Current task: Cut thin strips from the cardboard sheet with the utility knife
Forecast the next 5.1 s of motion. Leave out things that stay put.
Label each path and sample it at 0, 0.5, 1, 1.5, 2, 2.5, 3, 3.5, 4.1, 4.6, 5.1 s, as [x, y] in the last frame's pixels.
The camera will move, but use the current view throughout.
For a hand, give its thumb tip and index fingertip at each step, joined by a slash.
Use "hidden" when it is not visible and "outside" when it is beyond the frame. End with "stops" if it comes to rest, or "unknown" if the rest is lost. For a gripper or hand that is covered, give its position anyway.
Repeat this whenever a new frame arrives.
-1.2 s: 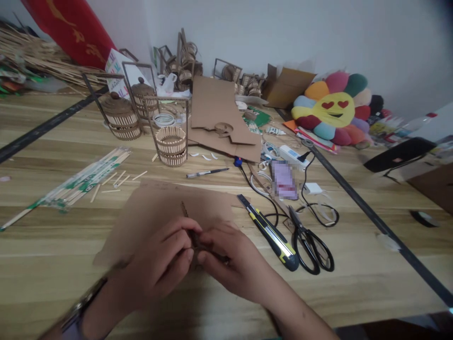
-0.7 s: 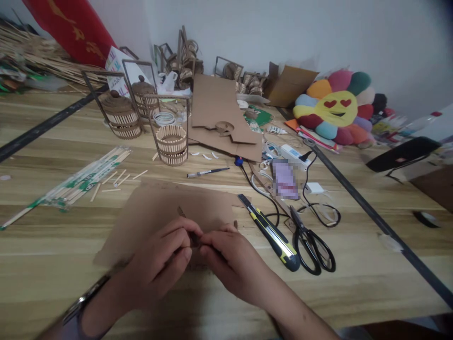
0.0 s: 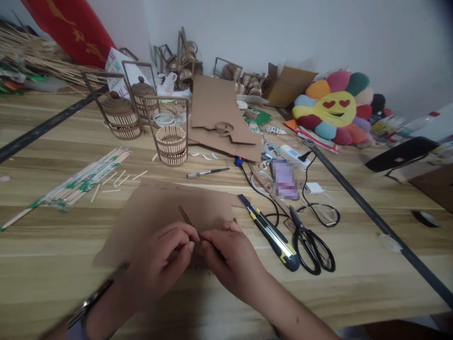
curved corrugated cardboard strip: [191, 225] [195, 231] [201, 221] [181, 201] [222, 220] [208, 215] [144, 197] [151, 196] [158, 199] [160, 200] [162, 200]
thin curled brown paper strip: [216, 247] [216, 248] [228, 213] [167, 183] [220, 196] [223, 229] [171, 200] [180, 195] [186, 196] [188, 197] [191, 200]
left hand: [188, 241]/[189, 256] [189, 234]/[182, 252] [178, 217]/[190, 234] [151, 206]/[149, 204] [193, 259]/[216, 247] [212, 271]/[212, 274] [192, 231]/[195, 229] [192, 231]/[197, 223] [193, 231]/[199, 225] [195, 233]/[201, 227] [195, 235]/[203, 228]
right hand: [206, 242]/[205, 259] [207, 243]/[206, 262] [211, 241]/[200, 243] [239, 210]/[239, 193] [213, 242]/[202, 230] [210, 232]/[200, 248] [202, 242]/[195, 244] [202, 246]/[194, 245] [204, 247]/[194, 247] [204, 247]/[199, 252] [204, 249]/[197, 253]

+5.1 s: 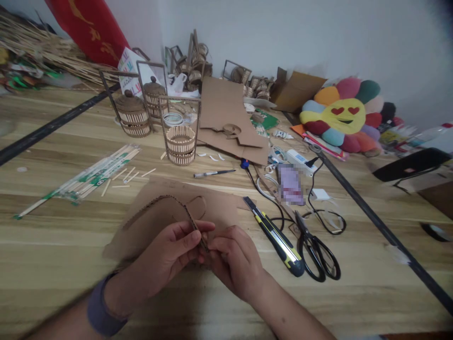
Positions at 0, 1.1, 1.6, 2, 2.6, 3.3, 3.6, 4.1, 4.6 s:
curved corrugated cardboard strip: [173, 198] [211, 197] [212, 198] [203, 201] [213, 198] [206, 204] [201, 201] [220, 198] [214, 200]
thin curled brown paper strip: [201, 199] [224, 210] [224, 212] [217, 211] [227, 211] [222, 210] [215, 206] [228, 210] [222, 210]
left hand: [205, 234]/[212, 228] [202, 246]/[200, 255] [196, 248]/[192, 257] [198, 251]/[191, 260] [202, 243]/[196, 261] [201, 243]/[196, 260] [202, 241]/[200, 251] [199, 241]/[196, 254] [197, 241]/[194, 254]
right hand: [213, 248]/[206, 252] [207, 242]/[205, 251] [207, 243]/[204, 254] [210, 241]/[212, 249] [214, 242]/[213, 250] [209, 244]/[213, 247] [210, 236]/[208, 243] [203, 237]/[202, 245] [209, 234]/[208, 241]

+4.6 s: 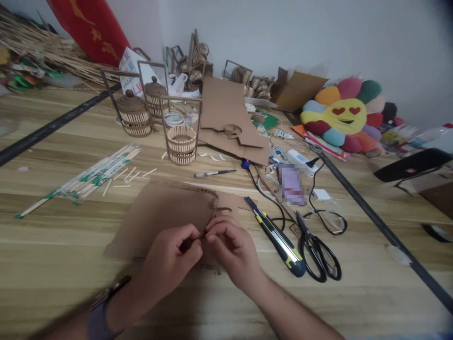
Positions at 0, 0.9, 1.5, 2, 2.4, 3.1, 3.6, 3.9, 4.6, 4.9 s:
curved corrugated cardboard strip: [215, 200] [207, 202] [208, 198] [212, 199] [211, 198] [219, 201] [215, 199] [219, 201] [229, 203] [225, 200]
left hand: [198, 241]/[195, 254] [198, 244]/[194, 258] [204, 235]/[200, 251] [202, 236]/[200, 252] [206, 235]/[209, 246] [198, 236]/[198, 253] [204, 232]/[206, 243] [200, 231]/[205, 241] [208, 239]/[204, 254] [207, 233]/[202, 251]
right hand: [211, 234]/[209, 241] [214, 234]/[215, 241] [213, 239]/[209, 244] [211, 239]/[208, 246] [216, 234]/[213, 240] [212, 240]/[208, 245] [216, 237]/[212, 243] [214, 238]/[209, 243] [226, 221]/[227, 230] [219, 234]/[215, 236]

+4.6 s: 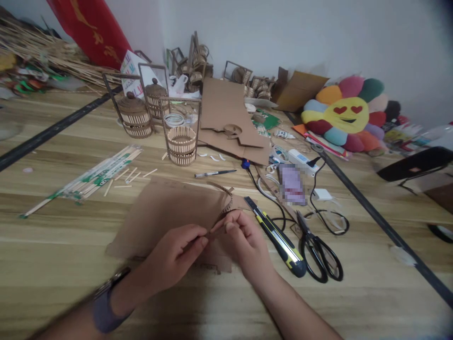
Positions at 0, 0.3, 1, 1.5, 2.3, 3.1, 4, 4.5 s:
curved corrugated cardboard strip: [228, 202] [224, 200] [208, 203] [204, 205] [207, 208] [209, 207] [206, 210] [206, 210]
thin curled brown paper strip: [228, 215] [224, 213] [216, 210] [214, 208] [218, 212] [216, 216] [216, 221] [214, 220]
left hand: [207, 238]/[204, 253] [206, 233]/[202, 250] [199, 237]/[200, 251] [206, 236]/[207, 243] [205, 237]/[203, 253] [204, 236]/[201, 256] [202, 239]/[201, 255] [206, 234]/[209, 244]
right hand: [225, 220]/[226, 229] [218, 233]/[214, 236] [218, 236]/[210, 238] [220, 235]/[212, 235] [224, 224]/[224, 227] [216, 236]/[210, 236] [217, 232]/[215, 233] [214, 239]/[210, 240]

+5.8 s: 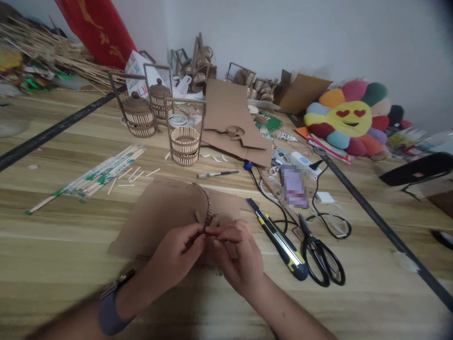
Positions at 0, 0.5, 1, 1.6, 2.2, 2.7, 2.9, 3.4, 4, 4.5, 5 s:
curved corrugated cardboard strip: [210, 212] [214, 214] [211, 213] [202, 209] [212, 215] [213, 214] [211, 215] [193, 222] [137, 184] [130, 202] [130, 202]
thin curled brown paper strip: [215, 225] [230, 218] [233, 217] [216, 223] [221, 232] [222, 235] [228, 244] [315, 199] [273, 179] [238, 159] [238, 159]
straight cardboard strip: [279, 195] [279, 195] [279, 195] [279, 195] [279, 195] [279, 195] [279, 195] [279, 195] hidden hidden [290, 201]
left hand: [207, 234]/[208, 246] [207, 233]/[206, 253] [209, 225]/[208, 241] [207, 222]/[207, 230] [212, 230]/[205, 250] [209, 226]/[209, 241] [206, 224]/[206, 243] [176, 228]/[168, 262] [117, 199]/[123, 192] [177, 252]/[189, 229] [184, 250]/[197, 232]
right hand: [218, 240]/[214, 241] [229, 214]/[228, 224] [229, 221]/[226, 228] [214, 234]/[219, 215] [216, 235]/[213, 238] [228, 232]/[226, 233] [234, 221]/[231, 222] [330, 188]/[320, 190] [294, 192]/[286, 192] [274, 181]/[266, 180] [277, 201]/[283, 202]

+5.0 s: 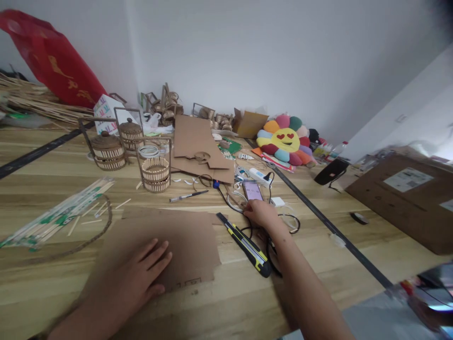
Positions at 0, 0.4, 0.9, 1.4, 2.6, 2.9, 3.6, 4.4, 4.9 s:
straight cardboard strip: [252, 210] [255, 191] [216, 221] [211, 218] [174, 209] [175, 207] [170, 200] [174, 199] [175, 199]
left hand: [159, 281]/[172, 257] [169, 278]/[179, 256] [203, 258]/[205, 278] [197, 273]/[190, 281] [181, 239]/[175, 250] [184, 241]/[178, 249] [183, 245]/[178, 250] [186, 247]/[178, 255] [185, 249]/[178, 255]
right hand: [243, 211]/[248, 211] [252, 182]/[251, 182] [223, 191]/[219, 191] [214, 203]/[208, 198] [176, 266]/[178, 266] [181, 267]/[178, 275] [184, 265]/[186, 269] [183, 267]/[191, 272] [184, 271]/[194, 269]

